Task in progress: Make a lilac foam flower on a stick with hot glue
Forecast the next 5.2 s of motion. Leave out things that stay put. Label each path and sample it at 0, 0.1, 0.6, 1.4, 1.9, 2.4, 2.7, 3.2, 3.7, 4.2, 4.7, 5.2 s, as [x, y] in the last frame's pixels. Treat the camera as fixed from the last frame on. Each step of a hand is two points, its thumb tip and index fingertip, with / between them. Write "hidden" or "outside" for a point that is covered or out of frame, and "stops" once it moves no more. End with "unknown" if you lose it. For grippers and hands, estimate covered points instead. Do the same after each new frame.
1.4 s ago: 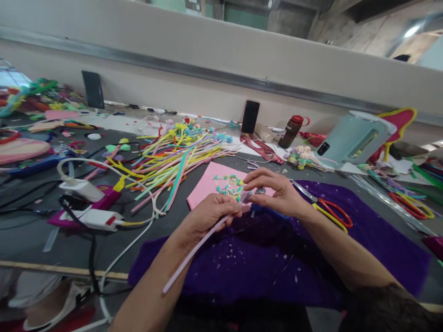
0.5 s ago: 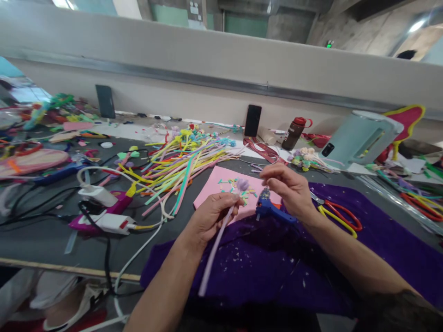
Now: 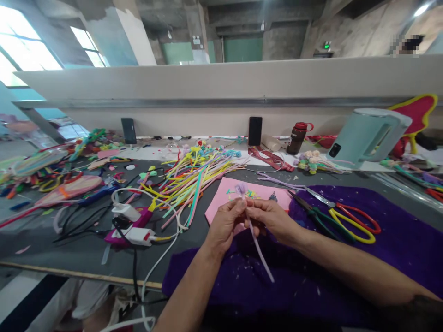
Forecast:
lilac foam flower on a stick: [252, 231] [255, 228] [254, 234] [254, 233] [254, 234] [256, 233] [261, 238] [264, 238] [265, 232] [261, 228] [252, 228] [244, 233]
left hand: [247, 202]/[252, 204] [246, 202]/[249, 198] [242, 203]/[245, 204] [244, 204]/[244, 206] [243, 205]/[243, 202] [245, 205]/[244, 207] [244, 204]/[244, 205] [243, 203]/[244, 207] [242, 201]/[242, 218] [244, 203]/[244, 206] [245, 203]/[246, 205] [252, 208]/[249, 214]
right hand: [246, 209]/[246, 220] [248, 206]/[250, 219] [246, 214]/[248, 226] [245, 214]/[249, 227] [245, 217]/[248, 228] [246, 212]/[246, 222] [248, 212]/[246, 222] [250, 211]/[249, 220] [253, 206]/[250, 215] [251, 207]/[250, 215] [249, 211]/[251, 220] [253, 204]/[250, 198]

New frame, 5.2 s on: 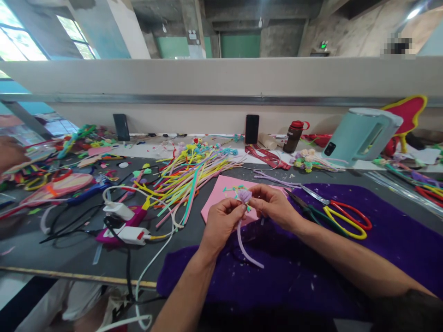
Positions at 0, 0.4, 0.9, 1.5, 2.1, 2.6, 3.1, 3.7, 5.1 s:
lilac foam flower on a stick: [239, 231] [240, 231] [219, 240] [223, 247] [221, 249] [224, 244] [239, 227] [251, 222] [251, 228]
left hand: [248, 206]/[245, 212] [248, 206]/[246, 213] [246, 211]/[248, 218] [255, 223]/[256, 231] [254, 224]/[256, 231] [253, 216]/[255, 225] [237, 199]/[242, 200] [242, 200]/[246, 193] [245, 203]/[245, 201]
right hand: [249, 202]/[246, 196] [249, 202]/[245, 198] [262, 199]/[254, 188] [261, 218]/[253, 214] [257, 219]/[255, 221] [263, 198]/[250, 198] [241, 209]/[241, 216] [244, 204]/[248, 210] [242, 210]/[245, 220]

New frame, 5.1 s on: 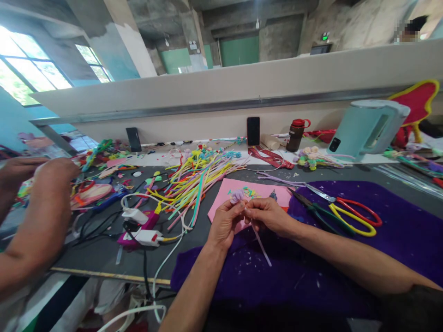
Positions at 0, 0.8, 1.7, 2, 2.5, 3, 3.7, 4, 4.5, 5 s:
lilac foam flower on a stick: [253, 228] [242, 232] [239, 234] [239, 231] [228, 233] [218, 230] [219, 227] [222, 227] [224, 236] [240, 237]
left hand: [247, 204]/[247, 202] [243, 204]/[239, 209] [252, 211]/[246, 215] [247, 209]/[246, 214] [232, 203]/[234, 205] [222, 198]/[225, 201] [220, 196]/[222, 199] [222, 197]/[226, 199] [228, 199]/[232, 202] [240, 201]/[242, 205]
right hand: [244, 211]/[247, 220] [249, 216]/[243, 204] [252, 211]/[245, 195] [262, 194]/[254, 184] [263, 195]/[259, 193] [259, 205]/[257, 207] [252, 194]/[248, 196] [239, 198]/[239, 198] [243, 194]/[243, 195] [247, 202]/[247, 198]

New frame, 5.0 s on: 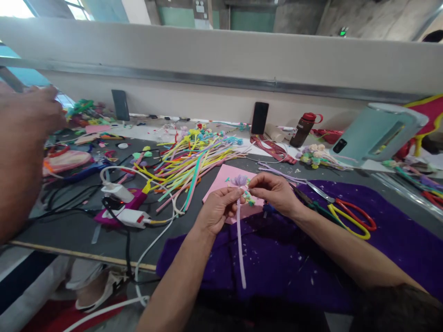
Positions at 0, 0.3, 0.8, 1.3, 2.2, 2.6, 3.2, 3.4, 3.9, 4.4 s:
lilac foam flower on a stick: [239, 229] [241, 227] [239, 224] [237, 217] [236, 216] [236, 214] [235, 216] [235, 215] [232, 213] [231, 214]
left hand: [243, 191]/[244, 195] [245, 192]/[245, 198] [244, 191]/[240, 195] [242, 189]/[239, 193] [241, 189]/[238, 192] [241, 189]/[238, 192] [240, 188]/[237, 192] [240, 188]/[237, 192] [235, 186]/[232, 190] [234, 185]/[231, 189]
right hand: [252, 193]/[251, 189] [251, 195]/[251, 191] [254, 187]/[250, 184] [255, 197]/[254, 199] [277, 180]/[273, 182] [273, 214]/[265, 216] [261, 182]/[257, 178] [250, 189]/[245, 183] [264, 188]/[261, 190] [248, 179]/[244, 180]

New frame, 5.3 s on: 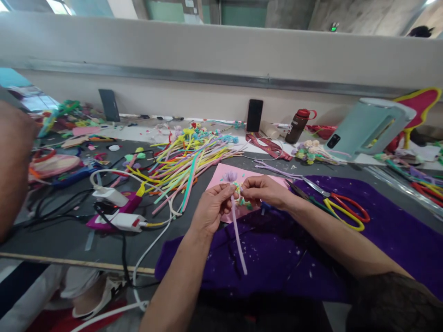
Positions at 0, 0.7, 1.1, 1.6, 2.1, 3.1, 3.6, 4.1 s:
lilac foam flower on a stick: [235, 221] [236, 222] [234, 226] [234, 224] [243, 216] [241, 215] [241, 215] [247, 216]
right hand: [242, 194]/[246, 197] [244, 197]/[246, 199] [243, 198]/[245, 204] [242, 199]/[243, 205] [244, 189]/[245, 197] [242, 195]/[244, 203] [241, 195]/[239, 190] [244, 191]/[244, 193]

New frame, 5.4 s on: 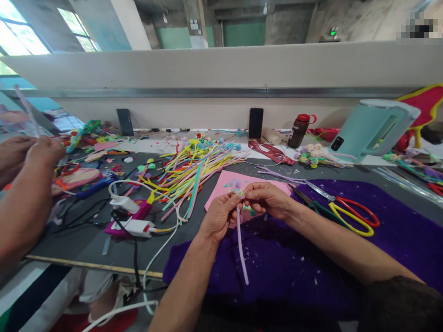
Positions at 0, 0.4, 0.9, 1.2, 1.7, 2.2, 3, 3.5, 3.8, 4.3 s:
lilac foam flower on a stick: [239, 229] [239, 228] [239, 227] [238, 224] [239, 224] [238, 231] [249, 239] [250, 235] stops
blue hot glue gun: [271, 216] [271, 216] [271, 216] [271, 216] [280, 197] [299, 179] [296, 213] [291, 217] [288, 217] [288, 215]
left hand: [242, 196]/[243, 202] [243, 196]/[241, 203] [246, 197]/[242, 204] [241, 194]/[240, 201] [242, 195]/[239, 201] [242, 196]/[240, 201] [246, 200]/[245, 206] [249, 202]/[247, 208] stops
right hand: [247, 196]/[248, 199] [247, 198]/[248, 202] [248, 199]/[250, 203] [268, 187]/[265, 192] [286, 206]/[287, 203] [309, 184]/[305, 196] [289, 238]/[281, 228] [288, 241]/[280, 228] [286, 239]/[277, 221] [286, 237]/[279, 220]

